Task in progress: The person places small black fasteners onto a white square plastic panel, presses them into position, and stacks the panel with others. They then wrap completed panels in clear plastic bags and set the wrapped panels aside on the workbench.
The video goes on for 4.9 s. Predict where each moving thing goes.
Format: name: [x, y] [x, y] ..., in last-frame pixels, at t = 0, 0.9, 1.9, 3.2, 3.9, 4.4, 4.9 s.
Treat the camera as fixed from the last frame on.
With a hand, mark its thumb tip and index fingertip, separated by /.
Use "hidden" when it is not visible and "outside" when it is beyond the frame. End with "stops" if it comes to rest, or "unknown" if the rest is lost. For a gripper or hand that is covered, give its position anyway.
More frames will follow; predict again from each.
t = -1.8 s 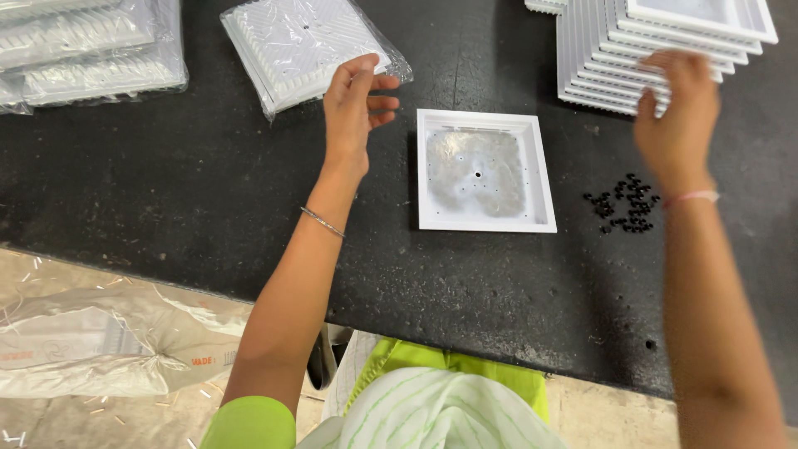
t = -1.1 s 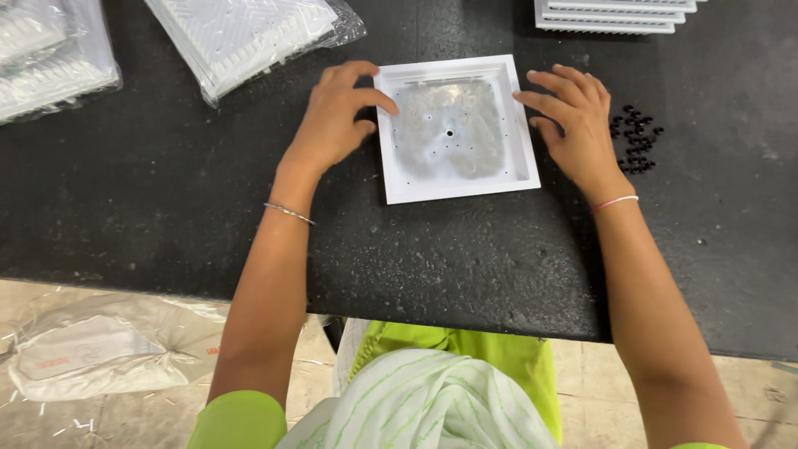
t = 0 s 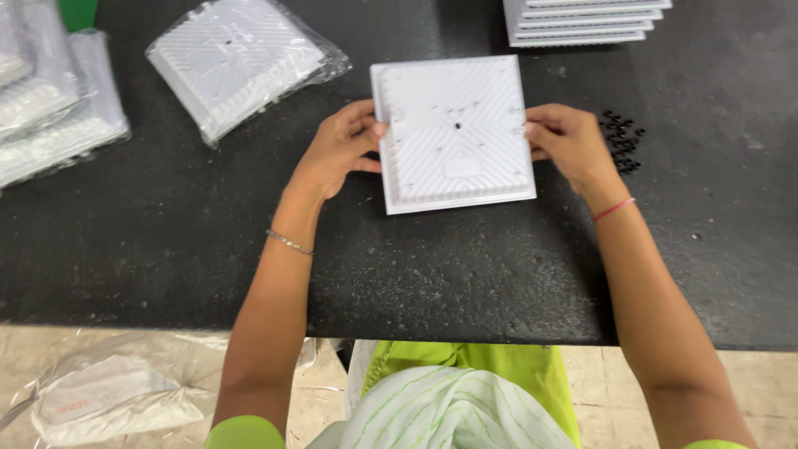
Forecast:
white square plastic panel: [454, 132] [450, 160] [451, 161] [454, 169] stops
small black fastener: hidden hidden [569, 124] [449, 164] stops
left hand: [387, 129]/[387, 108] [399, 142]/[386, 131] [398, 141]/[385, 132] [414, 168]/[394, 131] [414, 168]/[395, 133] [413, 168]/[395, 133] [412, 156]/[395, 134]
right hand: [527, 126]/[521, 118] [616, 115]/[620, 109] [572, 126]/[574, 114] [465, 167]/[456, 154] [464, 167]/[457, 154] [475, 166]/[460, 156] [492, 168]/[462, 168]

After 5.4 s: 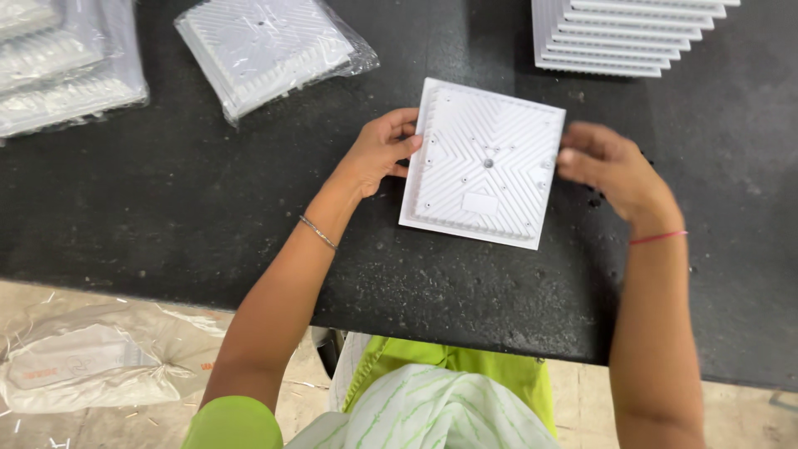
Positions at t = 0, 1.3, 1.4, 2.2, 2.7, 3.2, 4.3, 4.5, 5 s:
white square plastic panel: [484, 163] outside outside stops
pair of white square plastic panels: [266, 44] [252, 35] [252, 35] [261, 39] [311, 67] [373, 111] [384, 91] [409, 84] [437, 75]
clear plastic bag: [274, 47] [263, 36] [263, 37] [271, 39] [317, 67] [376, 109] [386, 91] [411, 85] [436, 80]
small black fastener: [487, 163] outside outside outside stops
left hand: [422, 139]/[427, 118] [239, 60]/[212, 44] [218, 64]/[186, 49] [243, 100]/[225, 116] [387, 123]/[376, 135] [272, 56]/[267, 56] [358, 74]/[357, 15] [390, 92]/[400, 38] [461, 170]/[469, 101]
right hand: [569, 158]/[566, 132] outside outside [553, 70]/[542, 53] [478, 140]/[467, 132] [467, 142]/[464, 128] [451, 95]/[452, 65] [443, 72]/[431, 38] [461, 55]/[450, 33]

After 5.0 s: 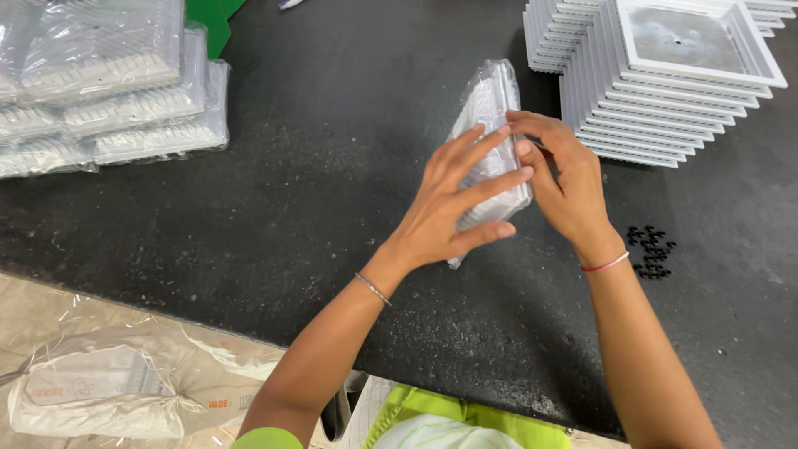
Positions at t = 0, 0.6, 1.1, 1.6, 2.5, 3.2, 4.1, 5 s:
pair of white square plastic panels: [491, 152] [480, 156] [495, 168] [492, 179] [491, 191] [488, 190] [484, 194] [470, 219]
clear plastic bag: [490, 156] [481, 158] [495, 166] [492, 179] [508, 196] [500, 195] [496, 205] [486, 219]
left hand: [513, 233]/[526, 177] [493, 216]/[480, 169] [493, 224]/[527, 194] [500, 229]/[530, 212] [506, 247]/[526, 242] [485, 242]/[500, 234] [511, 259]/[511, 228] [523, 237]/[524, 236]
right hand: [521, 141]/[512, 124] [505, 139]/[513, 136] [539, 177]/[539, 143] [547, 195]/[544, 185] [571, 230]/[609, 195] [524, 246]/[525, 236] [523, 314]/[517, 311] [535, 241]/[530, 225]

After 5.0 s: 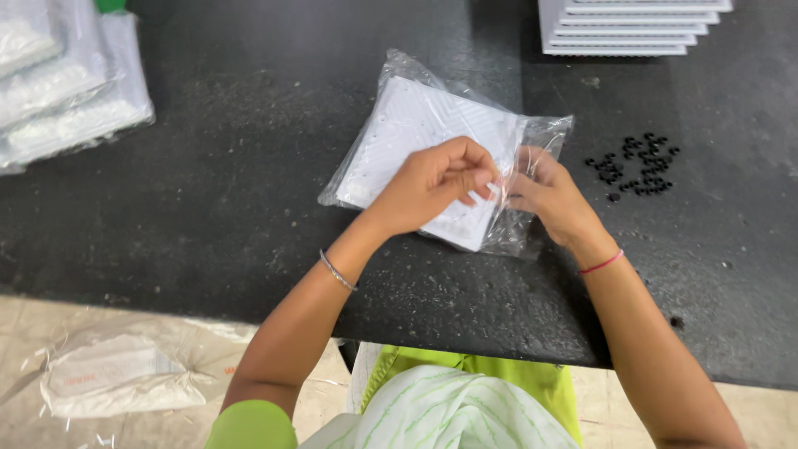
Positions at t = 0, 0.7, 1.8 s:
pair of white square plastic panels: [428, 162] [451, 161] hidden
clear plastic bag: [446, 160] [345, 115] [179, 222]
left hand: [483, 178]/[485, 175] [255, 73]/[264, 71] [130, 231]/[120, 222]
right hand: [508, 175]/[504, 156] [526, 168]/[519, 141] unknown

